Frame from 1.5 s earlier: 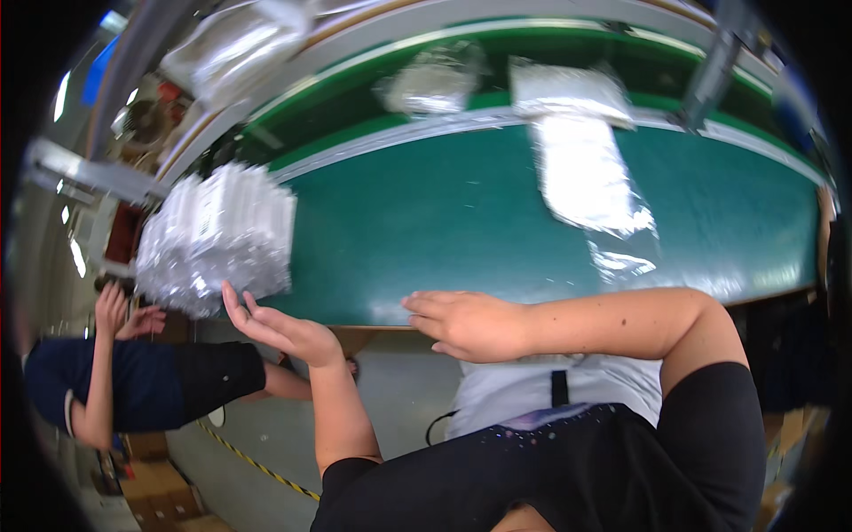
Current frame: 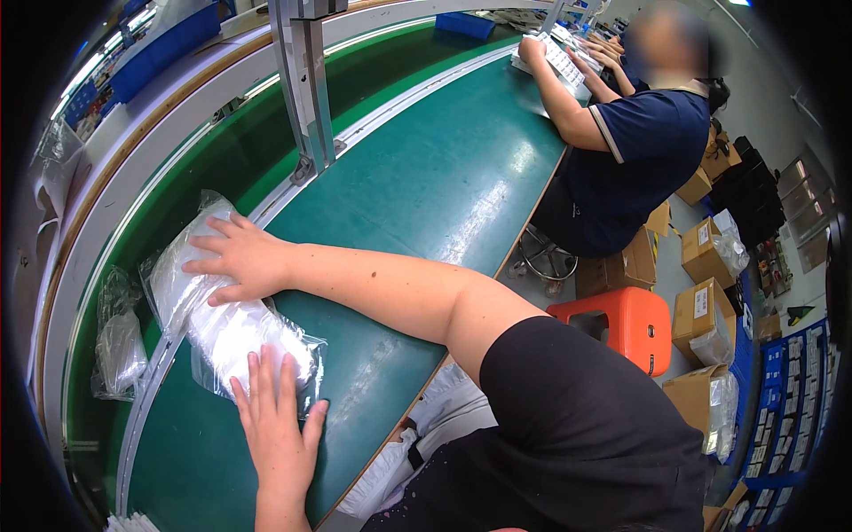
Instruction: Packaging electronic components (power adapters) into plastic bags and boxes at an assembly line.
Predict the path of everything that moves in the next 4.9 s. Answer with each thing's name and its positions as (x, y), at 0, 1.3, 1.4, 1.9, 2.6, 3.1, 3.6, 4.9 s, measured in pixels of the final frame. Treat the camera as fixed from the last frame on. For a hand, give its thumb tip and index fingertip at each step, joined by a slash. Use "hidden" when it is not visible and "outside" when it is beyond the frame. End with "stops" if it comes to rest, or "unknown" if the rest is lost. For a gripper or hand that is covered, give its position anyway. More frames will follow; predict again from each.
wrapped bundle of clear plastic bags: (186, 266) (180, 241) (180, 257) (192, 274) (202, 260) stops
left hand: (319, 411)/(288, 361) (278, 358)/(256, 322) (288, 365)/(259, 312) (289, 374)/(267, 320) (171, 374)/(188, 385) (194, 366)/(210, 389) (176, 371)/(192, 385) (234, 378)/(232, 394)
right hand: (216, 305)/(187, 269) (209, 197)/(210, 197) (204, 210)/(205, 209) (213, 263)/(208, 249) (270, 198)/(284, 220) (271, 188)/(281, 216) (273, 196)/(276, 203) (257, 229)/(264, 232)

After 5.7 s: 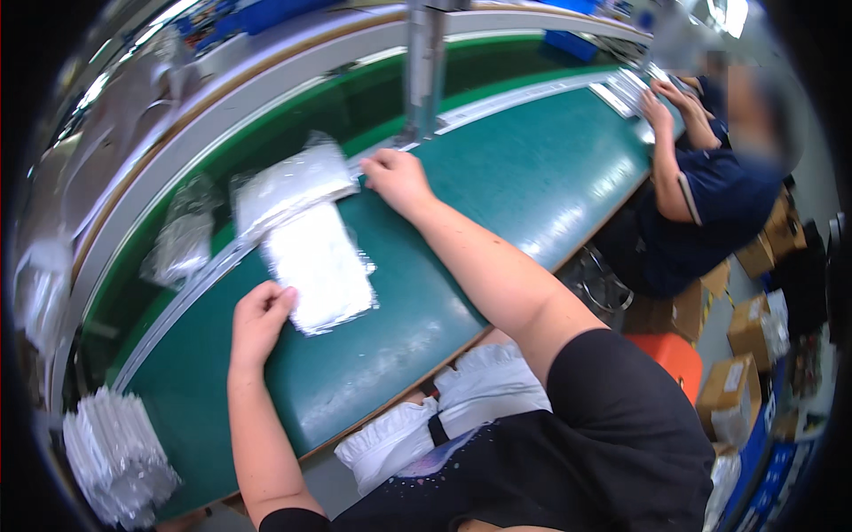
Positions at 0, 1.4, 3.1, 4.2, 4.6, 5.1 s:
left hand: (292, 292)/(285, 307) (303, 284)/(297, 300) (443, 458)/(456, 449) (455, 397)/(469, 323) (447, 376)/(466, 321) (445, 367)/(468, 321)
right hand: (363, 160)/(367, 171) (363, 161)/(388, 180) (407, 222)/(411, 241) (455, 154)/(479, 112) unknown

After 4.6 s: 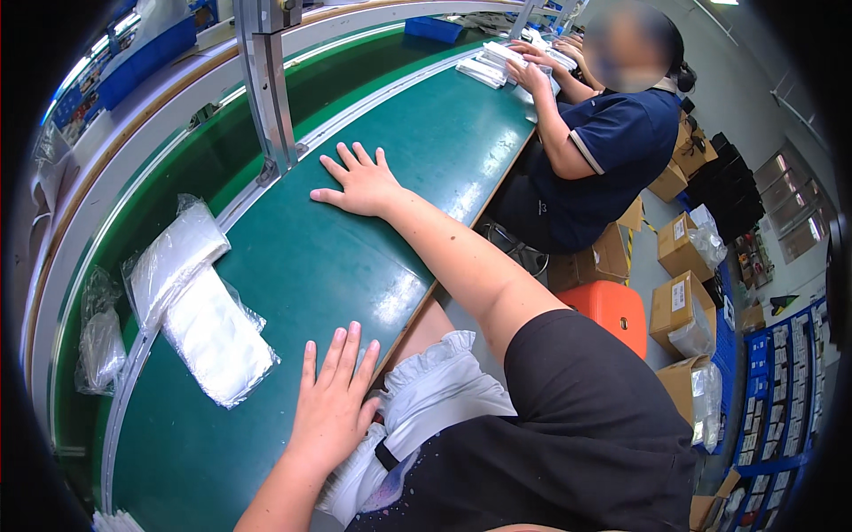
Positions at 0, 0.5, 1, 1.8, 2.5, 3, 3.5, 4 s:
white battery box: hidden hidden (484, 63) (484, 63) (338, 156) (352, 193) (309, 209) (312, 210)

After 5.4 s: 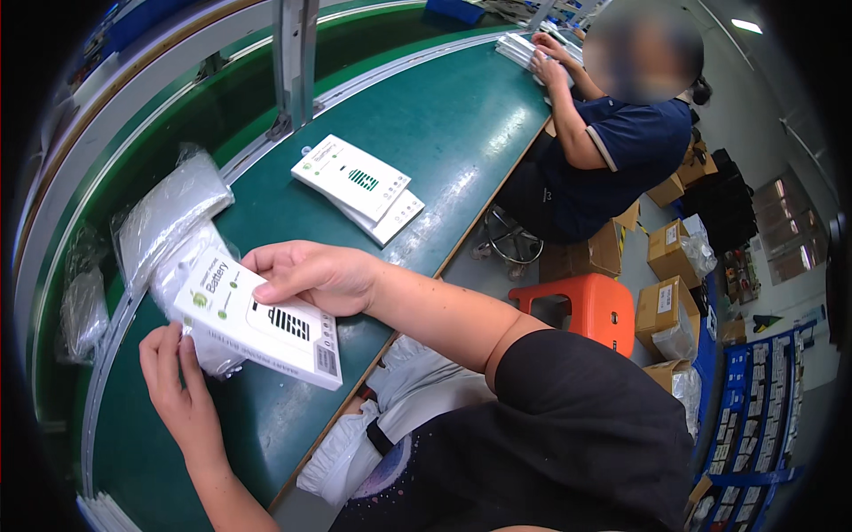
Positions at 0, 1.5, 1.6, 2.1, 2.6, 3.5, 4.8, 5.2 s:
white battery box: (260, 317) (237, 347) (235, 359) (313, 241) (318, 385) (163, 419) (169, 436) (169, 436)
white battery box: (350, 177) (350, 177) (350, 177) (350, 177) (350, 177) (345, 174) (363, 177) (307, 326)
clear plastic bag: (197, 309) (186, 295) (176, 311) (297, 299) (326, 413) (167, 425) (179, 451) (179, 451)
clear plastic bag: hidden hidden hidden hidden hidden hidden (217, 284) (203, 299)
left hand: (188, 347)/(180, 325) (178, 340)/(179, 318) (180, 342)/(188, 317) (258, 385)/(279, 326) (251, 388)/(262, 342) (193, 436)/(156, 420) (210, 350)/(212, 331) (215, 331)/(210, 318)
right hand: (256, 284)/(232, 286) (232, 331)/(248, 325) (231, 343)/(249, 341) (311, 315)/(275, 254) (302, 356)/(291, 325) (326, 203)/(355, 134) (386, 161)/(332, 180) (311, 307)/(264, 289)

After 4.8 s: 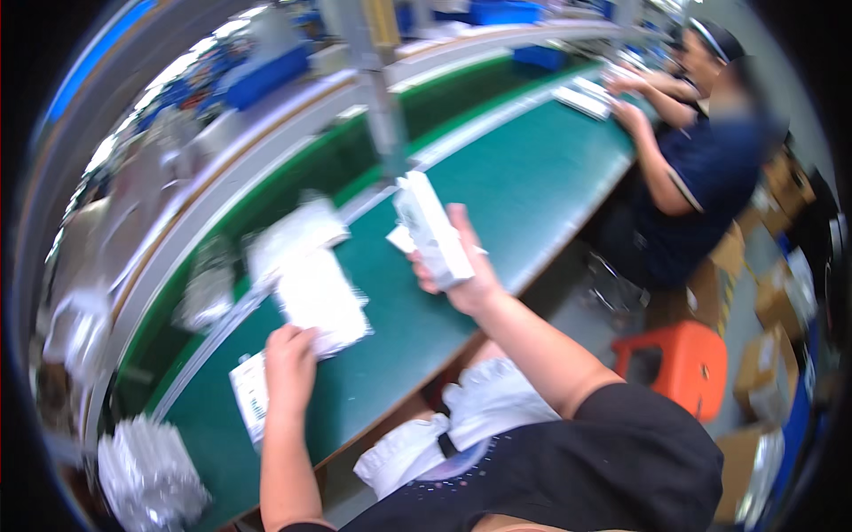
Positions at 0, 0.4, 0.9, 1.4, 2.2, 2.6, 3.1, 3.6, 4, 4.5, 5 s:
white battery box: (434, 229) (379, 344) (349, 356) (353, 359) (356, 344) (331, 346) (384, 346) (347, 399) (301, 384) (253, 406) (251, 407)
white battery box: (403, 239) (403, 239) (403, 239) (403, 239) (403, 239) (403, 239) (403, 239) (403, 239) (403, 239) (414, 252) (402, 262)
clear plastic bag: (319, 303) (303, 313) (297, 306) (304, 305) (312, 315) (293, 330) (383, 365) (342, 411) (301, 397) (263, 418) (256, 419)
left hand: (307, 350)/(311, 336) (312, 335)/(310, 325) (310, 338)/(304, 326) (305, 334)/(304, 327) (314, 342)/(311, 339) (311, 342)/(315, 322) (355, 342)/(397, 324) (331, 438)/(346, 378) (289, 424)/(276, 392) (270, 407)/(240, 395) (301, 374)/(259, 346)
right hand: (446, 216)/(407, 231) (382, 323)/(353, 309) (350, 340)/(322, 316) (353, 342)/(324, 324) (363, 334)/(372, 327) (372, 376)/(353, 301) (384, 350)/(377, 354) (375, 352)/(385, 355) (379, 314)/(367, 312) (412, 255)/(429, 225) (405, 263)/(415, 235)

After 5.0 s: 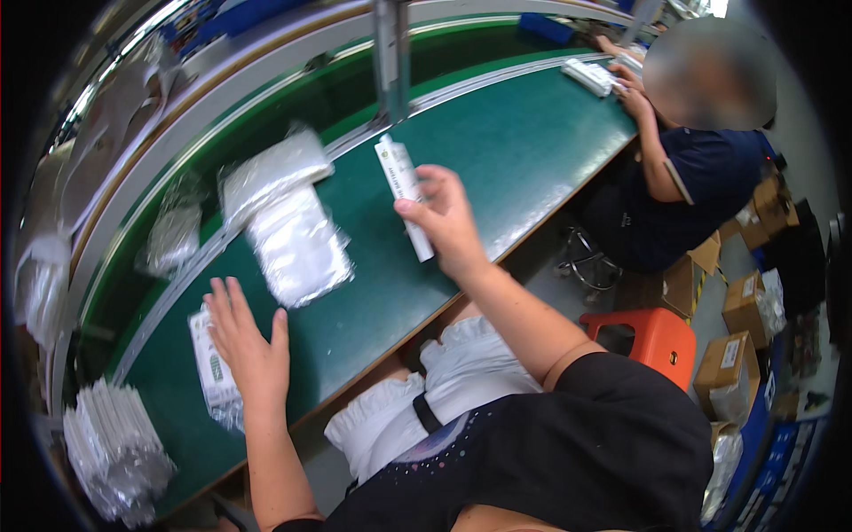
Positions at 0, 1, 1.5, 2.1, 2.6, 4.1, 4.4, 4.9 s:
white battery box: (405, 197) (346, 302) (344, 308) (352, 296) (302, 302) (212, 344) stops
clear plastic bag: hidden (292, 242) (289, 246) (297, 252) (274, 268) (218, 359) stops
left hand: (273, 318)/(229, 284) (286, 293)/(287, 282) (285, 284)/(289, 279) (307, 307)/(302, 278) (266, 295)/(275, 271) (243, 385)/(220, 367) (341, 451)/(331, 441) (340, 423)/(332, 412)
right hand: (405, 201)/(416, 175) (347, 285)/(319, 262) (343, 291)/(314, 271) (349, 283)/(344, 257) (355, 345)/(329, 254) (536, 372)/(534, 368) (516, 346)/(503, 360) (541, 410)/(541, 419)

